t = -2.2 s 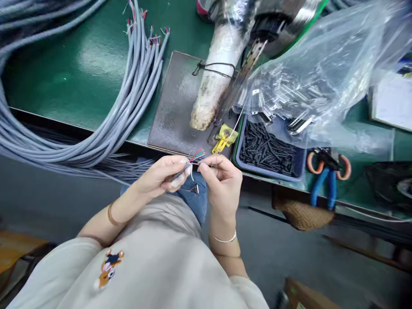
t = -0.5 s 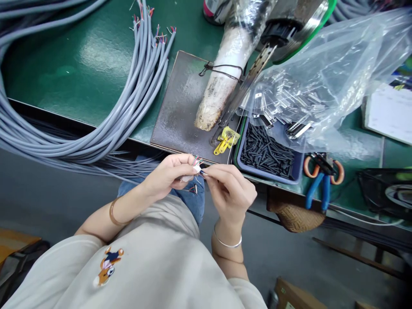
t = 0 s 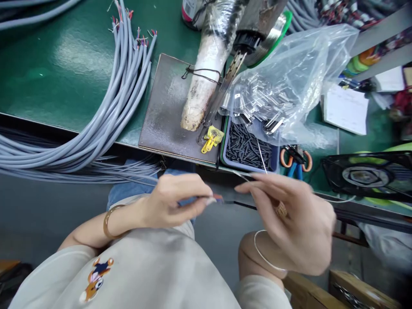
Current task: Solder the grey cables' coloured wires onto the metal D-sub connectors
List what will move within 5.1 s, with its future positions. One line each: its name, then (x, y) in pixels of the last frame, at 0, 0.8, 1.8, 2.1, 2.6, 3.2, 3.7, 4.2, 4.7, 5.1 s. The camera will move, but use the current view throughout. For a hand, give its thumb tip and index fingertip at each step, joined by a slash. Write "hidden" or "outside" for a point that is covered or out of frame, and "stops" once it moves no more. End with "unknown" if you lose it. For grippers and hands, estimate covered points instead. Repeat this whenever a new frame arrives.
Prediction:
grey cable with coloured wires: (196, 200) (167, 165) (175, 162) (175, 163) (174, 164) (173, 164) (180, 157) (182, 145) stops
metal D-sub connector: hidden hidden (249, 186) (266, 169) (269, 167) (232, 161) (200, 154) (203, 146) stops
thin silver solder wire: (261, 154) hidden (250, 142) (251, 141) (249, 140) (234, 133) (229, 131) (225, 123) stops
left hand: (208, 199)/(216, 209) (179, 163)/(171, 164) (191, 161)/(174, 162) unknown
right hand: (247, 193)/(248, 188) (255, 127)/(254, 129) (257, 180)/(266, 193) (271, 178)/(280, 182) (273, 177)/(283, 185) (229, 169)/(237, 176) (206, 164)/(206, 163) (204, 158)/(208, 163) stops

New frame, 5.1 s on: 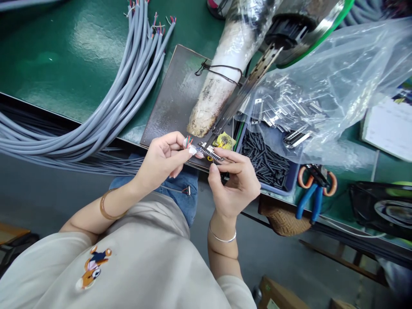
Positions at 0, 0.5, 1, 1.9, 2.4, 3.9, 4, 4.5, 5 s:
grey cable with coloured wires: (182, 149) (185, 150) (184, 149) (184, 155) (184, 158) (182, 158) (182, 161) (183, 172) (176, 166)
metal D-sub connector: (210, 154) (209, 153) (208, 151) (208, 154) (205, 156) (207, 155) (208, 157) (201, 171) (197, 168)
thin silver solder wire: (241, 130) (234, 130) (233, 132) (233, 132) (232, 132) (231, 132) (231, 132) (233, 141) (242, 153)
left hand: (203, 149)/(185, 153) (205, 150)/(189, 155) (207, 147)/(189, 154) (207, 154)/(188, 158) (209, 158)/(191, 160) (203, 158)/(190, 158) (204, 162)/(191, 159) (206, 181)/(191, 176) (191, 168)/(180, 167)
right hand: (210, 164)/(212, 170) (206, 164)/(208, 170) (207, 161)/(208, 168) (206, 166)/(207, 171) (209, 164)/(213, 170) (203, 165)/(207, 171) (207, 167)/(210, 172) (205, 177)/(204, 169) (247, 190)/(263, 191)

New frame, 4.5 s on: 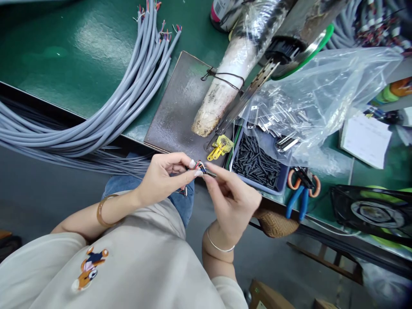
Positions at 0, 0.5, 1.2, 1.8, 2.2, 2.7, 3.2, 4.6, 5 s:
grey cable with coloured wires: (187, 169) (181, 162) (187, 165) (187, 170) (187, 171) (183, 164) (187, 164) (189, 151) (186, 156)
metal D-sub connector: (203, 168) (202, 165) (206, 167) (204, 177) (204, 177) (204, 171) (206, 164) (207, 150) (207, 148)
thin silver solder wire: (234, 142) (243, 152) (240, 146) (236, 146) (254, 152) (263, 161) (237, 141) (237, 134) (236, 132)
left hand: (210, 178)/(194, 173) (196, 164)/(184, 164) (204, 171)/(190, 169) (206, 180)/(190, 174) (211, 184)/(192, 175) (205, 171)/(188, 166) (205, 173)/(190, 166) (204, 155)/(192, 155) (200, 155)/(196, 157)
right hand: (207, 174)/(207, 166) (246, 186)/(262, 186) (218, 175)/(216, 173) (207, 181)/(202, 179) (233, 183)/(227, 177) (277, 204)/(292, 198) (208, 174)/(212, 176) (208, 163)/(210, 168) (207, 162)/(210, 166)

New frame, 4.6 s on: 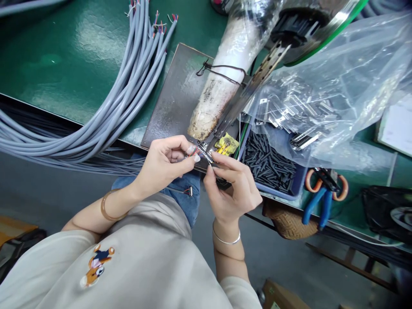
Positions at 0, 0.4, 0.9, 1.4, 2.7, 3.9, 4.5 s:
grey cable with coloured wires: (185, 155) (183, 161) (184, 159) (183, 167) (183, 172) (183, 171) (185, 175)
metal D-sub connector: (205, 154) (206, 152) (207, 151) (207, 160) (202, 169) stops
thin silver solder wire: (239, 135) (238, 133) (235, 132) (237, 137) (242, 157) (234, 139) (236, 145)
left hand: (202, 160)/(189, 160) (198, 159)/(193, 162) (198, 157)/(195, 162) (201, 167)/(195, 165) (193, 181)/(190, 173) (196, 176)/(192, 168) (197, 181)/(195, 171)
right hand: (207, 168)/(210, 174) (206, 166)/(209, 171) (206, 164)/(207, 167) (208, 171)/(212, 177) (249, 190)/(246, 184) (207, 177)/(202, 169) (204, 182)/(200, 168)

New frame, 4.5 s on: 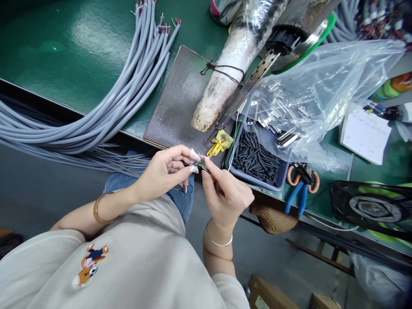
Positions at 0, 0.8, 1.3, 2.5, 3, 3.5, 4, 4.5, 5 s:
grey cable with coloured wires: (187, 166) (185, 165) (186, 166) (188, 149) (188, 149) (187, 151) (187, 148) (186, 158) (184, 166)
metal D-sub connector: (202, 160) (200, 155) (204, 157) (209, 143) (207, 144) (207, 143) (208, 142) (204, 150) (198, 156)
thin silver solder wire: (235, 137) (240, 138) (242, 143) (236, 126) (235, 126) (234, 125) (232, 124) (233, 129) (237, 142)
left hand: (199, 170)/(197, 162) (200, 175)/(188, 166) (199, 175)/(192, 168) (207, 147)/(192, 147) (203, 149)/(192, 149) (201, 149)/(193, 151) (203, 146)/(196, 148) (199, 163)/(201, 153) (197, 173)/(199, 165)
right hand: (204, 172)/(202, 159) (221, 172)/(223, 167) (246, 175)/(262, 171) (208, 155)/(212, 159) (207, 158)/(211, 163) (208, 155)/(210, 161) (206, 153)/(207, 156) (207, 161)/(210, 165) (203, 170)/(200, 157)

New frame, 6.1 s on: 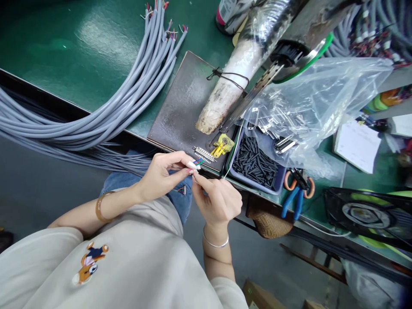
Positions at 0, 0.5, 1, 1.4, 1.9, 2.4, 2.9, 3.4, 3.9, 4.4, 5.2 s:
grey cable with coloured wires: (186, 169) (186, 170) (187, 171) (187, 171) (187, 170) (185, 168) (183, 171) (177, 166) (179, 165) (190, 152) (193, 148)
metal D-sub connector: (204, 155) (205, 158) (203, 160) (201, 161) (202, 164) (197, 158) (199, 161) (195, 164) (196, 160) (207, 148) (210, 144)
thin silver solder wire: (234, 154) (235, 155) (236, 155) (235, 150) (235, 143) (237, 147) (234, 144) (245, 153) (233, 142) (239, 138) (232, 131)
left hand: (197, 171)/(195, 173) (197, 173)/(195, 175) (191, 171)/(196, 175) (199, 174)/(195, 170) (201, 179)/(193, 175) (194, 172)/(190, 171) (194, 178)/(194, 171) (186, 167)/(175, 165) (193, 171)/(179, 166) (206, 156)/(193, 154) (204, 152)/(197, 150)
right hand: (191, 178)/(192, 175) (193, 177)/(193, 176) (195, 175)/(194, 178) (198, 174)/(198, 178) (217, 174)/(212, 172) (207, 173)/(204, 172) (202, 173)/(198, 180) (279, 189)/(272, 186) (200, 170)/(200, 173) (209, 161)/(209, 168) (209, 157)/(210, 162)

